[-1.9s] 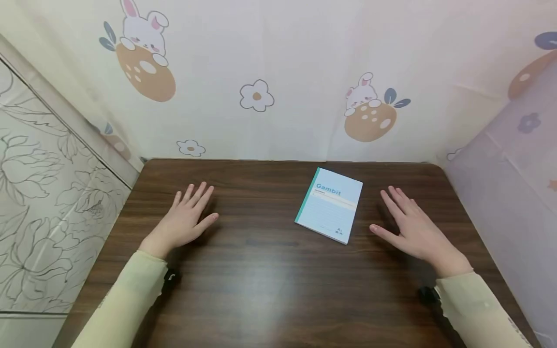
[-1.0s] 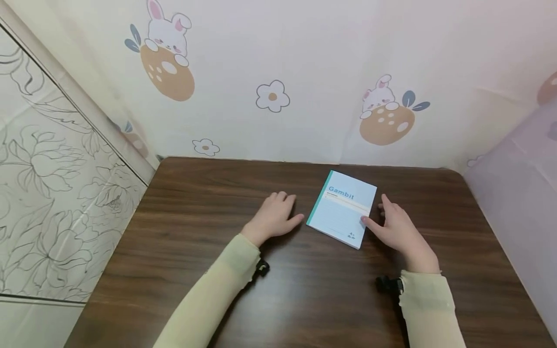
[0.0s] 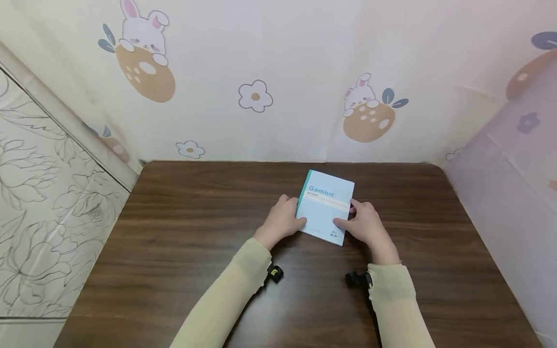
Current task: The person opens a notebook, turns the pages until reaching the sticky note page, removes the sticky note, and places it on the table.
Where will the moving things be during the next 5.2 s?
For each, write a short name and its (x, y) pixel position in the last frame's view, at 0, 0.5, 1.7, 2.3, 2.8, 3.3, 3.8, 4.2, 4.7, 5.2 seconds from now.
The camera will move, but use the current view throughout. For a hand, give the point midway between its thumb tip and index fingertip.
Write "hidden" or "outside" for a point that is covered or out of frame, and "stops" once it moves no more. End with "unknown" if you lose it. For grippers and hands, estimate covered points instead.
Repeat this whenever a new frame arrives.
light blue notebook: (326, 207) (309, 207) (294, 210) stops
left hand: (311, 211) (296, 216) (281, 218) (282, 218) (281, 218) (281, 216) (298, 214) (311, 223) (318, 229) (316, 232)
right hand: (351, 211) (337, 210) (324, 216) (327, 215) (326, 221) stops

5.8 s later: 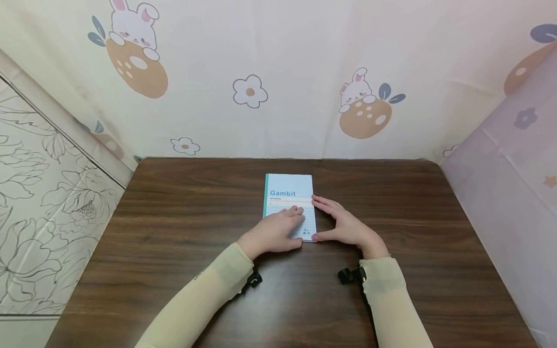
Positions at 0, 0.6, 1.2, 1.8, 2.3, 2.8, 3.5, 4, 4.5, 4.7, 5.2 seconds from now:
light blue notebook: (290, 207) (289, 206) (290, 207) (290, 206) (290, 205) (290, 204) (263, 205) stops
left hand: (312, 229) (311, 226) (309, 221) (311, 224) (312, 226) (300, 211) (223, 207) (221, 210) (223, 213) (227, 217) (230, 218)

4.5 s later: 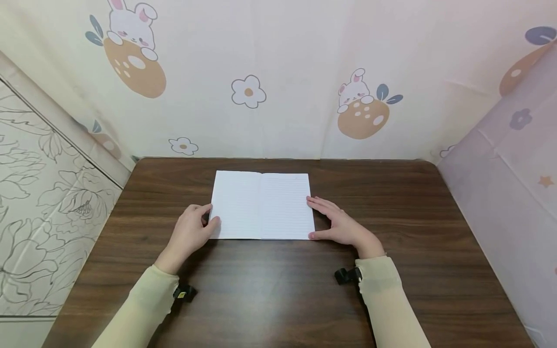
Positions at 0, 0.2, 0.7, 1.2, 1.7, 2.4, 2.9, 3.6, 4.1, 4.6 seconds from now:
left hand: (221, 213) (225, 217) (228, 218) (237, 215) (284, 213) (308, 228) (306, 229) stops

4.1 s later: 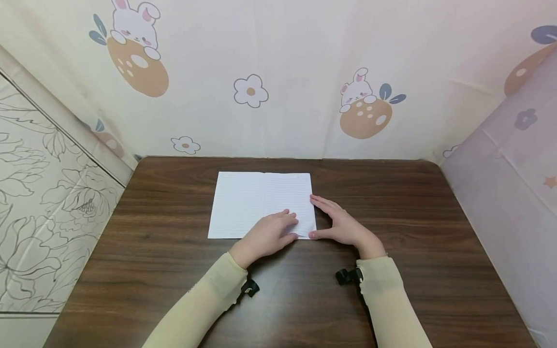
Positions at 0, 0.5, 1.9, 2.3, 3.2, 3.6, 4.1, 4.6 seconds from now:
left hand: (306, 229) (305, 227) (298, 210) (289, 197) (242, 204) (229, 211) (226, 217) (226, 226)

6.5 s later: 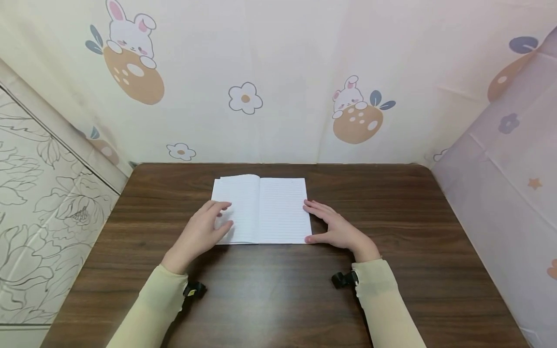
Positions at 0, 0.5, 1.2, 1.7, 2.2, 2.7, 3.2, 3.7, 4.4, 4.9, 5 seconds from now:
left hand: (239, 216) (277, 219) (300, 229) (306, 234) (305, 234) (305, 234) (305, 232) (302, 226) (294, 214) stops

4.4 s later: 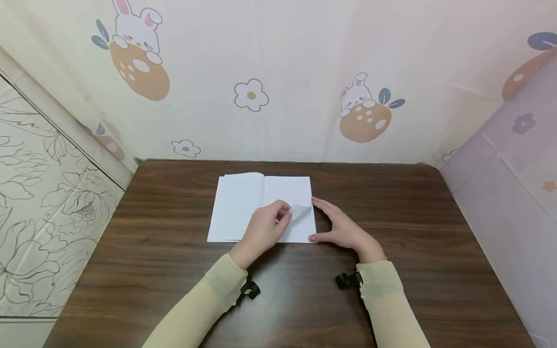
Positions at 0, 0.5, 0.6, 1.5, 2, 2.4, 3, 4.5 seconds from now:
left hand: (299, 214) (299, 210) (299, 210) (263, 203) (237, 211) (225, 216) (220, 224) (222, 229)

